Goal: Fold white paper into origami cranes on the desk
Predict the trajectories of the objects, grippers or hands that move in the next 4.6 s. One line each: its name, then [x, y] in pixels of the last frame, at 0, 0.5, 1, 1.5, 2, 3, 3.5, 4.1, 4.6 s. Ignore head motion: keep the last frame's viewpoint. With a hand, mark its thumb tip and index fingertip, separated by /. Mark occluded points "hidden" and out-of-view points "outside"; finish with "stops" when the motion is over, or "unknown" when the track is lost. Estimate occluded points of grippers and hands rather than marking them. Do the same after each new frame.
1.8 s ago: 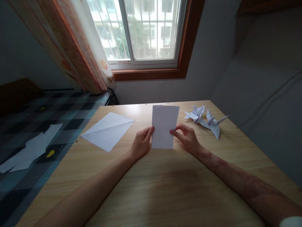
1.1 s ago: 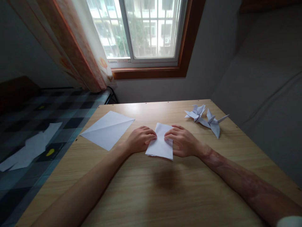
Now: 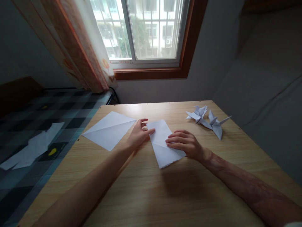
white origami paper sheet: [163, 144] [161, 150] [160, 145] [164, 137] [165, 138] [168, 139] [168, 137] [172, 146] [168, 138]
left hand: [156, 129]/[149, 121] [157, 127]/[153, 133] [155, 126]/[155, 132] [159, 130]/[156, 129] [157, 131]/[156, 131] [163, 133]/[158, 130] [165, 134]/[165, 136] [168, 139]/[168, 142] [161, 128]/[159, 129]
right hand: [174, 147]/[166, 148] [171, 153]/[158, 152] [169, 157]/[156, 155] [169, 137]/[170, 142] [169, 136]/[168, 139] [171, 130]/[172, 128] [171, 131]/[172, 131] [170, 130]/[171, 134] [174, 127]/[174, 130]

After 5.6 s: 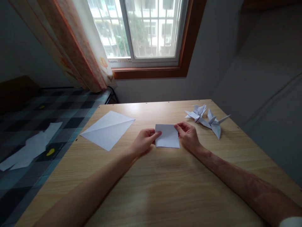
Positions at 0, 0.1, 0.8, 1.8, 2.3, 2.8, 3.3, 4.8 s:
white origami paper sheet: [168, 136] [168, 136] [167, 136] [159, 142] [159, 142] [159, 142] [170, 135] [165, 140]
left hand: [164, 133]/[163, 137] [164, 133]/[162, 137] [163, 135]/[161, 142] [154, 126]/[153, 131] [156, 126]/[154, 131] [152, 125]/[148, 138] [150, 125]/[145, 137] [167, 142]/[162, 145]
right hand: [174, 125]/[174, 128] [174, 125]/[174, 128] [174, 126]/[175, 129] [168, 135]/[171, 138] [167, 135]/[170, 139] [167, 135]/[171, 139] [177, 126]/[181, 130] [169, 135]/[168, 137]

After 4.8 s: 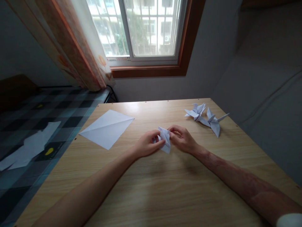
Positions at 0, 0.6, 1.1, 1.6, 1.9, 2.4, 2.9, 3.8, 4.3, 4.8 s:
white origami paper sheet: [165, 139] [163, 129] [165, 138] [165, 140] [162, 138] [161, 138] [161, 139] [165, 137] stops
left hand: [167, 141]/[162, 143] [146, 127]/[142, 128] [158, 139]/[161, 139] [162, 142]/[164, 135] [159, 140]/[161, 132] [159, 140]/[162, 130] [159, 140]/[162, 129] [159, 140]/[161, 131] [159, 140]/[162, 131] [157, 139]/[157, 135]
right hand: [168, 134]/[167, 136] [176, 121]/[179, 121] [172, 127]/[173, 127] [171, 135]/[163, 131] [173, 139]/[159, 130] [170, 143]/[160, 131] [167, 150]/[159, 132] [180, 154]/[175, 134] [191, 152]/[185, 136] [173, 137]/[174, 136]

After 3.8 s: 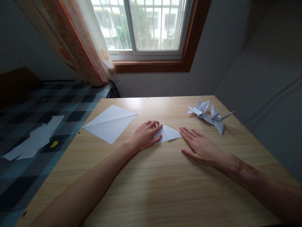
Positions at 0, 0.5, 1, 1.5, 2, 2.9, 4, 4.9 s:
white origami paper sheet: [167, 134] [168, 133] [166, 133] [165, 131] [162, 116] [167, 134] [162, 138] [162, 138]
left hand: [162, 136]/[164, 127] [162, 136]/[164, 127] [160, 135]/[159, 131] [158, 132]/[159, 132] [163, 124]/[163, 123] [160, 131]/[156, 131] [160, 134]/[160, 130] [160, 135]/[162, 129]
right hand: [182, 150]/[178, 131] [193, 149]/[187, 133] [175, 134]/[176, 133] [172, 130]/[170, 127] [167, 138]/[165, 136] [170, 129]/[171, 125] [173, 140]/[159, 132] [171, 144]/[160, 134]

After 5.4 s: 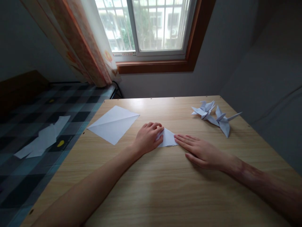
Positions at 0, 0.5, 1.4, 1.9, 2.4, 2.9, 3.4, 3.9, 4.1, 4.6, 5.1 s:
white origami paper sheet: [168, 139] [170, 139] [167, 139] [168, 138] [168, 135] [167, 128] [171, 132] [174, 133] [174, 135] [170, 135] [172, 132]
left hand: [162, 136]/[165, 131] [162, 135]/[164, 131] [165, 140]/[164, 143] [166, 146]/[165, 139] [161, 140]/[161, 138] [164, 126]/[166, 127] [173, 133]/[169, 133] [168, 132]/[164, 135] [165, 132]/[162, 135] [167, 128]/[164, 130] [161, 132]/[164, 126]
right hand: [185, 155]/[174, 141] [203, 165]/[191, 149] [167, 146]/[162, 129] [173, 147]/[167, 129] [174, 142]/[172, 132] [168, 140]/[173, 126] [170, 137]/[174, 128] [177, 132]/[179, 130] [181, 131]/[184, 131] [176, 133]/[176, 128] [182, 128]/[176, 125]

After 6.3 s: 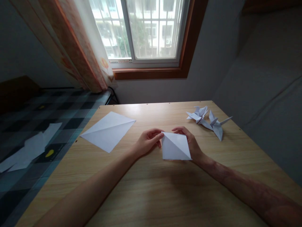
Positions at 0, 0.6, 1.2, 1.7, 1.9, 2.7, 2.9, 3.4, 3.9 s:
white origami paper sheet: [176, 146] [182, 150] [184, 147] [183, 148] [182, 145] [174, 148] [173, 147] [169, 144] [167, 150]
left hand: [165, 135]/[165, 135] [169, 140]/[171, 143] [172, 144]/[174, 143] [169, 138]/[169, 146] [170, 139]/[169, 146] [170, 139]/[166, 140] [169, 138]/[163, 140] [169, 139]/[167, 138] [169, 140]/[166, 143]
right hand: [173, 142]/[173, 132] [178, 137]/[179, 128] [176, 136]/[178, 129] [177, 137]/[179, 137] [174, 140]/[178, 136] [175, 140]/[174, 135] [180, 133]/[173, 133] [176, 131]/[176, 138] [171, 139]/[172, 143]

